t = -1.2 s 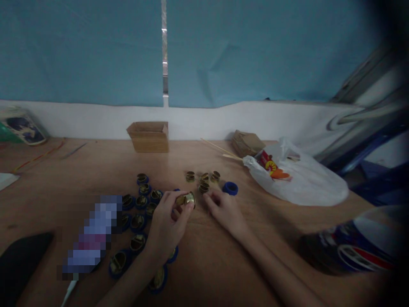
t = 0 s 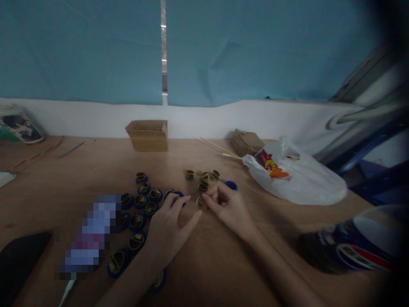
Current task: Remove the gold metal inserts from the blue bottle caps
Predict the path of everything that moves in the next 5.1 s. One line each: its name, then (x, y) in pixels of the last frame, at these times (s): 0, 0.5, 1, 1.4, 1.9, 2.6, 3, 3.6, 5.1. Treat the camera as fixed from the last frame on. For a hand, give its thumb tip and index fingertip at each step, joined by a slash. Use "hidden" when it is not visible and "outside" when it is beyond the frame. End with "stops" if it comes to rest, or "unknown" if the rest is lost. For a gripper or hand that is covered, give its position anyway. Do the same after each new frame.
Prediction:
gold metal insert: (202, 202) (215, 196) (213, 191) hidden hidden (210, 185) stops
blue bottle cap ring: (179, 196) (182, 200) (186, 202) (188, 203) (188, 202) (191, 203) (229, 181) (230, 186) (232, 185)
blue bottle cap ring: (172, 253) (172, 253) (172, 253) (172, 253) (172, 253) (172, 253) (172, 253) (167, 249) (188, 197)
gold metal insert: hidden hidden hidden hidden hidden (168, 251) (168, 251) (167, 249) (188, 201)
left hand: (196, 212)/(192, 199) (182, 206)/(189, 200) (181, 206)/(189, 200) (181, 206)/(188, 200) (181, 205)/(188, 200) (185, 202)/(184, 193) (186, 206)/(193, 201) (168, 252)/(173, 237) (192, 205)/(190, 192)
right hand: (204, 194)/(209, 199) (220, 191)/(221, 194) (219, 189)/(219, 192) (215, 190)/(216, 191) (210, 191)/(210, 189) (190, 214)/(188, 194) (226, 181)/(229, 177) (225, 182)/(235, 173) (197, 208)/(196, 194)

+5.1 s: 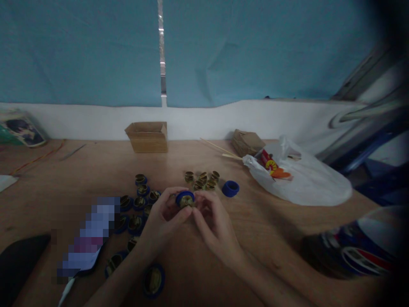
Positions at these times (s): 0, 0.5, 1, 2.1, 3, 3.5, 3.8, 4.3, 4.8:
blue bottle cap ring: (185, 199) (186, 200) (184, 200) (187, 204) (185, 207) (184, 207) (175, 199) hidden hidden
left hand: (190, 207)/(188, 193) (194, 216)/(193, 195) (192, 214)/(191, 194) (198, 228)/(196, 200) (195, 219)/(191, 198) (183, 207)/(181, 204) (173, 192)/(167, 193) (190, 209)/(192, 216) (189, 209)/(190, 212)
right hand: (195, 210)/(194, 196) (195, 209)/(195, 197) (193, 208)/(193, 197) (194, 211)/(196, 201) (197, 214)/(193, 217) (194, 203)/(194, 207) (199, 196)/(202, 203) (187, 221)/(202, 225) (193, 210)/(199, 223)

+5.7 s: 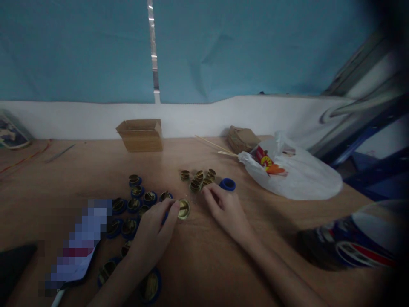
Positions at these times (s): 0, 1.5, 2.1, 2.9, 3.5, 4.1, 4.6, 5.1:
blue bottle cap ring: (166, 215) (171, 193) (178, 203) (185, 209) (229, 184) stops
gold metal insert: (182, 209) (211, 184) (208, 193) (207, 197) stops
blue bottle cap ring: (150, 286) (150, 286) (150, 286) (150, 286) (152, 285) (158, 274) (178, 221) (189, 197)
gold metal insert: (150, 286) (150, 286) (150, 286) (150, 286) (152, 285) (157, 274) (175, 223) (189, 201)
left hand: (177, 203)/(180, 213) (173, 207)/(185, 194) (176, 209)/(183, 200) (182, 211)/(184, 195) (146, 298)/(165, 255) (157, 279)/(160, 265) (179, 222)/(181, 209) (188, 208)/(185, 183)
right hand: (205, 190)/(204, 199) (214, 177)/(212, 190) (207, 198)/(209, 198) (188, 217)/(186, 203) (228, 184)/(232, 180) (222, 177)/(221, 178) (187, 204)/(187, 215) (194, 201)/(193, 211)

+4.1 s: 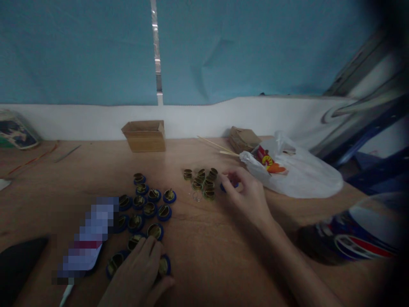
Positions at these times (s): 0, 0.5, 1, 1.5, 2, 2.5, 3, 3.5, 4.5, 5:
blue bottle cap ring: (162, 267) (182, 215) (193, 191) (189, 193) (190, 194) (190, 199) (190, 199) (191, 201) hidden hidden
gold metal insert: (162, 267) (179, 217) (193, 196) (191, 196) (193, 199) (191, 203) (190, 203) (193, 197) (193, 205) (186, 202)
left hand: (161, 272)/(165, 259) (183, 217)/(184, 206) (192, 203)/(188, 180) (191, 203)/(188, 195) (197, 212)/(189, 200) (200, 220)/(189, 202) (198, 215)/(189, 200) (191, 203)/(186, 190) (194, 202)/(194, 212) (195, 200)/(193, 208)
right hand: (224, 175)/(223, 177) (190, 200)/(190, 211) (197, 197)/(196, 206) (198, 203)/(194, 190) (200, 203)/(198, 192) (199, 203)/(201, 201) (199, 206)/(199, 208) (199, 195)/(199, 196) (187, 216)/(204, 218) (188, 213)/(191, 221)

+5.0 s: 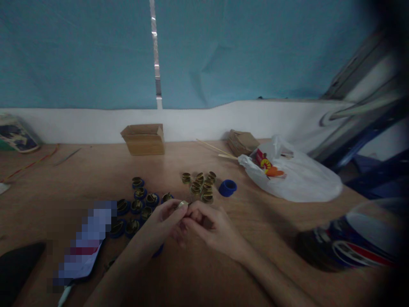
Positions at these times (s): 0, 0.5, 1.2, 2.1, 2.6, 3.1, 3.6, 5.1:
blue bottle cap ring: hidden hidden (166, 191) (189, 209) (200, 191) (229, 184) stops
gold metal insert: (183, 207) (185, 207) (177, 200) (196, 227) (199, 229) (194, 227) (192, 207) hidden
blue bottle cap ring: hidden hidden hidden (162, 217) (162, 217) (162, 217) hidden (183, 196)
gold metal insert: hidden hidden hidden (162, 215) (162, 215) (162, 215) hidden (185, 201)
left hand: (192, 205)/(190, 213) (192, 207)/(191, 211) (183, 200)/(181, 199) (193, 234)/(199, 220) (197, 236)/(201, 226) (192, 231)/(199, 220) (189, 212)/(192, 204) (185, 202)/(184, 195)
right hand: (186, 218)/(189, 226) (190, 216)/(195, 228) (196, 201)/(197, 213) (193, 200)/(195, 211) (207, 187)/(206, 193) (227, 184)/(231, 185) (226, 178)/(229, 181) (195, 205)/(192, 196)

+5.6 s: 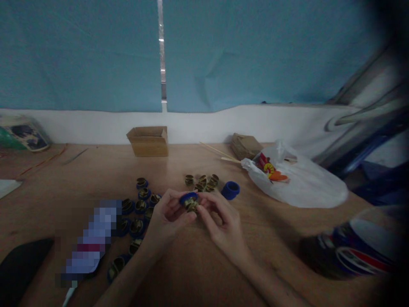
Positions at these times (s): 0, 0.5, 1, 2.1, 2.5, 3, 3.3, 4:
blue bottle cap ring: (189, 199) (191, 204) (191, 205) (177, 214) (180, 213) hidden hidden hidden
gold metal insert: (190, 205) (192, 209) (191, 210) (210, 195) (209, 192) (200, 205) (195, 205) (184, 197)
left hand: (196, 215)/(187, 202) (201, 221)/(193, 202) (198, 217)/(192, 195) (177, 209)/(181, 203) (183, 204)/(186, 199) (199, 197)/(203, 211) (196, 199)/(200, 199) (186, 196)/(188, 191)
right hand: (200, 207)/(197, 197) (199, 206)/(199, 205) (201, 208)/(201, 211) (208, 189)/(216, 200) (213, 186)/(219, 197) (192, 211)/(207, 214) (197, 205)/(197, 213) (220, 186)/(216, 192)

